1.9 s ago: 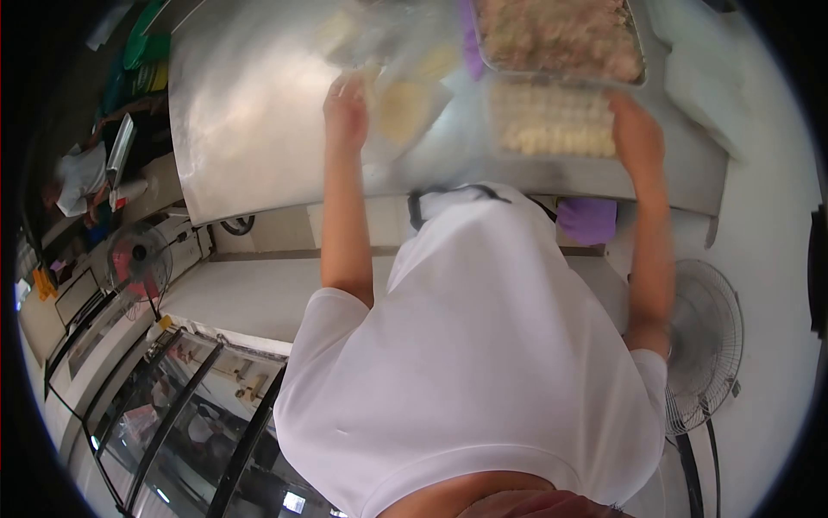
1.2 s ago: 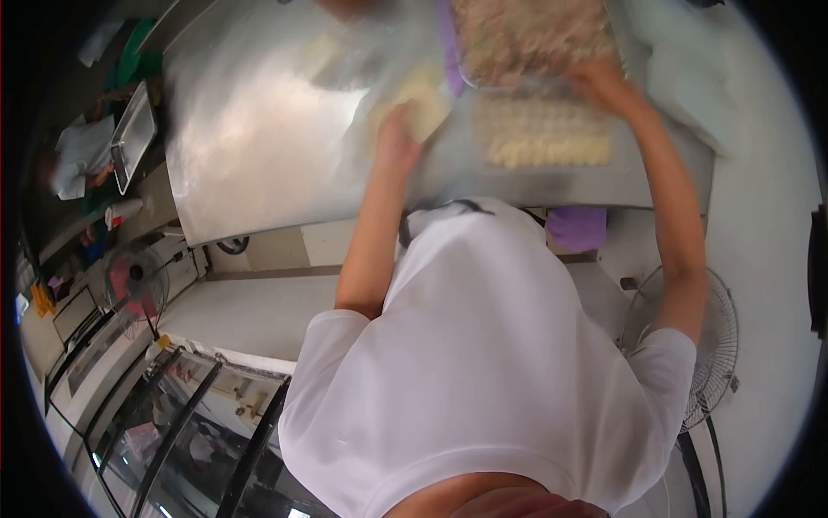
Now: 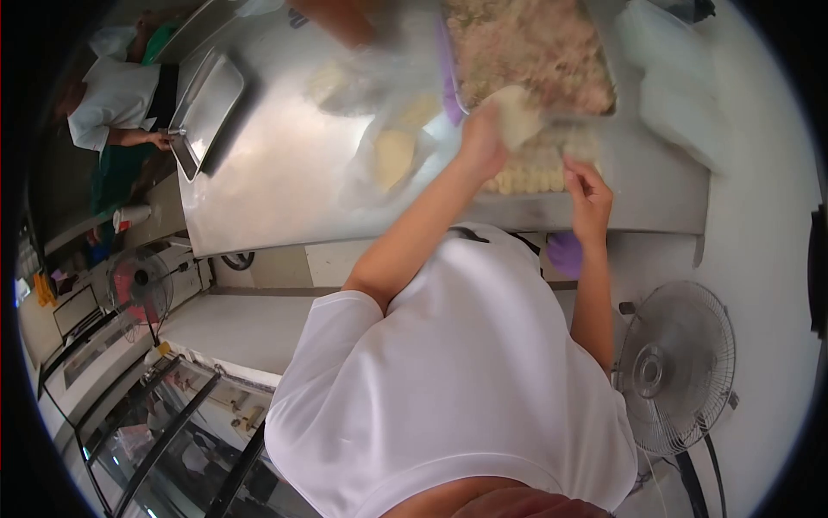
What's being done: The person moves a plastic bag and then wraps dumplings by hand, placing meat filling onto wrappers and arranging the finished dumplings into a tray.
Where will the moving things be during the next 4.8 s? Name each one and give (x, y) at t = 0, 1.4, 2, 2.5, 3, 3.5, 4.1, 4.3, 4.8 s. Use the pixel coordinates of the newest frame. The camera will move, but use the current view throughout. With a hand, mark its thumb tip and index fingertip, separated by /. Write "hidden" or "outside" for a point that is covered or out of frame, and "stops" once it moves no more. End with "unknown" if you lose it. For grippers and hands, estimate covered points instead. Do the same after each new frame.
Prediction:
metal spreading knife: (564, 153) (587, 158) (509, 75) hidden hidden hidden (596, 189) (615, 212) (719, 240)
yellow dumpling wrapper: (514, 115) (510, 127) (409, 143) hidden hidden hidden (497, 187) (501, 154) (519, 143)
left hand: (495, 97)/(517, 90) (519, 128)/(514, 117) (376, 124)/(404, 135) (505, 172)/(503, 158) (588, 156)/(580, 138) (572, 146)/(557, 128) (503, 179)/(507, 170) (507, 162)/(510, 155) (525, 148)/(523, 134)
right hand: (568, 169)/(566, 154) (636, 196)/(627, 178) (553, 91)/(541, 73) (329, 141)/(329, 140) (389, 138)/(374, 135) (388, 82)/(370, 59) (621, 220)/(615, 207) (640, 235)/(639, 222) (733, 253)/(731, 240)

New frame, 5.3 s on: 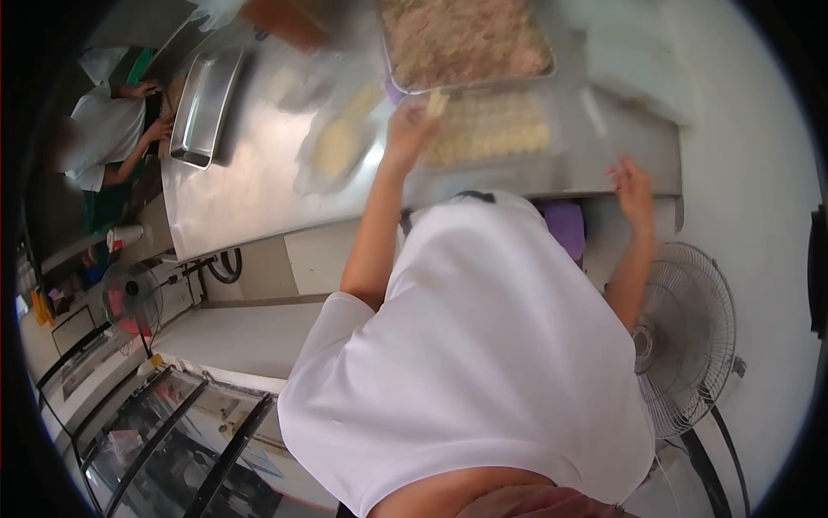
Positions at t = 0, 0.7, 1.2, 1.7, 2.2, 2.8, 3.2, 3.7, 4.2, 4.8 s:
metal spreading knife: (600, 127) (597, 162) (568, 169) (527, 163) (482, 166) (479, 164) (485, 149) (365, 125) (272, 156) (399, 127)
yellow dumpling wrapper: (436, 105) (428, 156) (429, 155) (426, 154) (422, 150) (417, 149) hidden hidden hidden hidden
left hand: (437, 113)/(430, 101) (435, 164)/(429, 152) (436, 164)/(432, 154) (433, 167)/(431, 149) (425, 167)/(424, 149) (419, 164)/(418, 148) (357, 135)/(342, 132) (351, 140)/(341, 142) (336, 139)/(331, 139) (347, 144)/(340, 143)
right hand: (619, 164)/(616, 143) (611, 183)/(608, 163) (591, 182)/(583, 169) (557, 177)/(546, 164) (519, 174)/(508, 163) (513, 169)/(501, 160) (521, 166)/(510, 151) (419, 144)/(388, 127) (333, 154)/(312, 144) (435, 143)/(425, 132)

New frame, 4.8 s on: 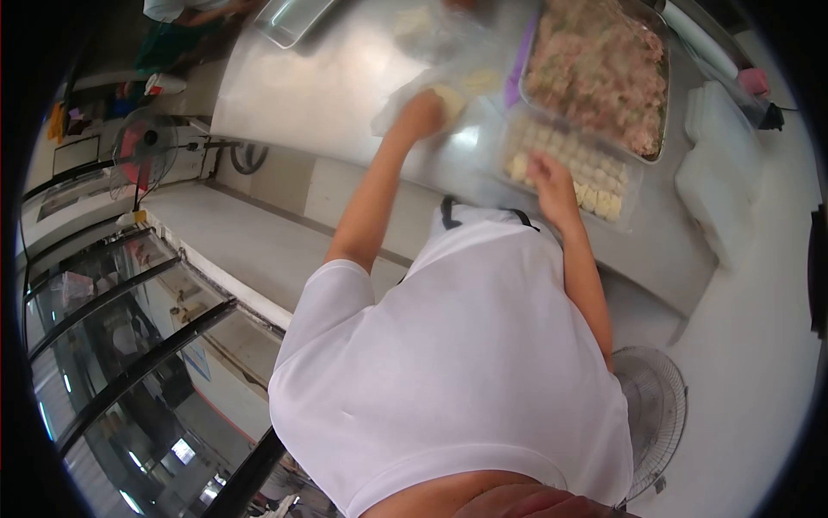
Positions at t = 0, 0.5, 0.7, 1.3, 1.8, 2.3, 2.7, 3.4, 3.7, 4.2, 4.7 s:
metal spreading knife: (507, 129) (502, 123) (504, 119) (502, 108) (455, 71) (458, 59) (449, 71) (570, 95) (560, 105) (577, 118) (582, 126)
yellow dumpling wrapper: (448, 102) (448, 102) (446, 104) (442, 109) (440, 111) (446, 112) (376, 94) (459, 104) (475, 116) (497, 113) (558, 88)
left hand: (442, 111)/(435, 106) (457, 106)/(444, 100) (459, 100)/(447, 92) (442, 99)/(433, 99) (440, 103)/(440, 108) (446, 103)/(445, 107) (369, 95)/(373, 93) (453, 103)/(457, 89) (460, 101)/(471, 98) (487, 99)/(487, 94) (544, 75)/(564, 73)
right hand: (531, 163)/(527, 147) (518, 153)/(517, 138) (518, 154)/(518, 138) (513, 147)/(512, 133) (447, 103)/(454, 94) (457, 103)/(463, 88) (443, 96)/(451, 84) (605, 120)/(589, 97) (601, 129)/(587, 112) (606, 130)/(596, 121) (607, 163)/(601, 142)

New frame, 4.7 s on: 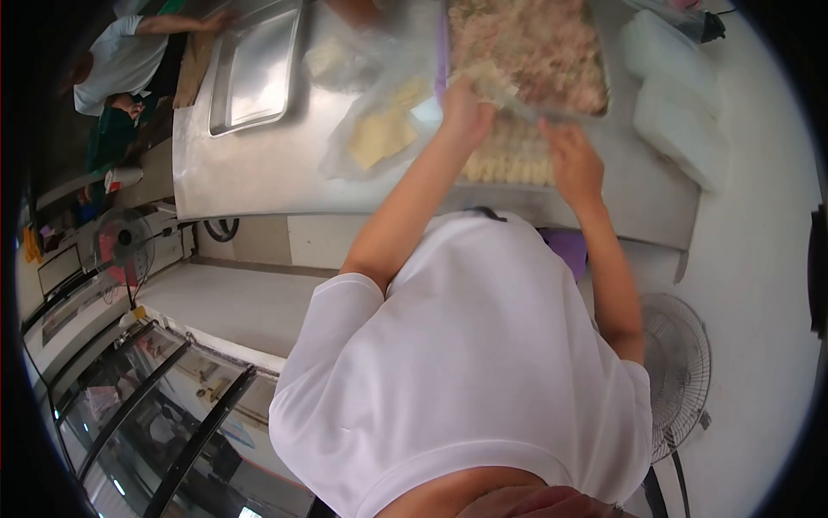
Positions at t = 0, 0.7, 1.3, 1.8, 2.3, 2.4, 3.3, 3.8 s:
metal spreading knife: (520, 110) (551, 94) (553, 118) (549, 145) (576, 141) (590, 123) (551, 162) (552, 152)
yellow dumpling wrapper: (481, 84) (475, 85) (494, 95) (494, 110) (486, 112) (472, 102) (447, 159) (456, 163)
left hand: (467, 70)/(487, 61) (452, 75)/(464, 62) (475, 77)/(498, 70) (519, 142)/(525, 99) (491, 115)/(489, 112) (482, 97)/(485, 106) (451, 163)/(449, 145) (464, 175)/(457, 168)
right hand: (556, 139)/(544, 121) (576, 131)/(570, 113) (578, 148)/(574, 131) (580, 166)/(575, 148) (624, 168)/(620, 148) (639, 161)/(635, 141) (578, 167)/(569, 154) (591, 156)/(580, 148)

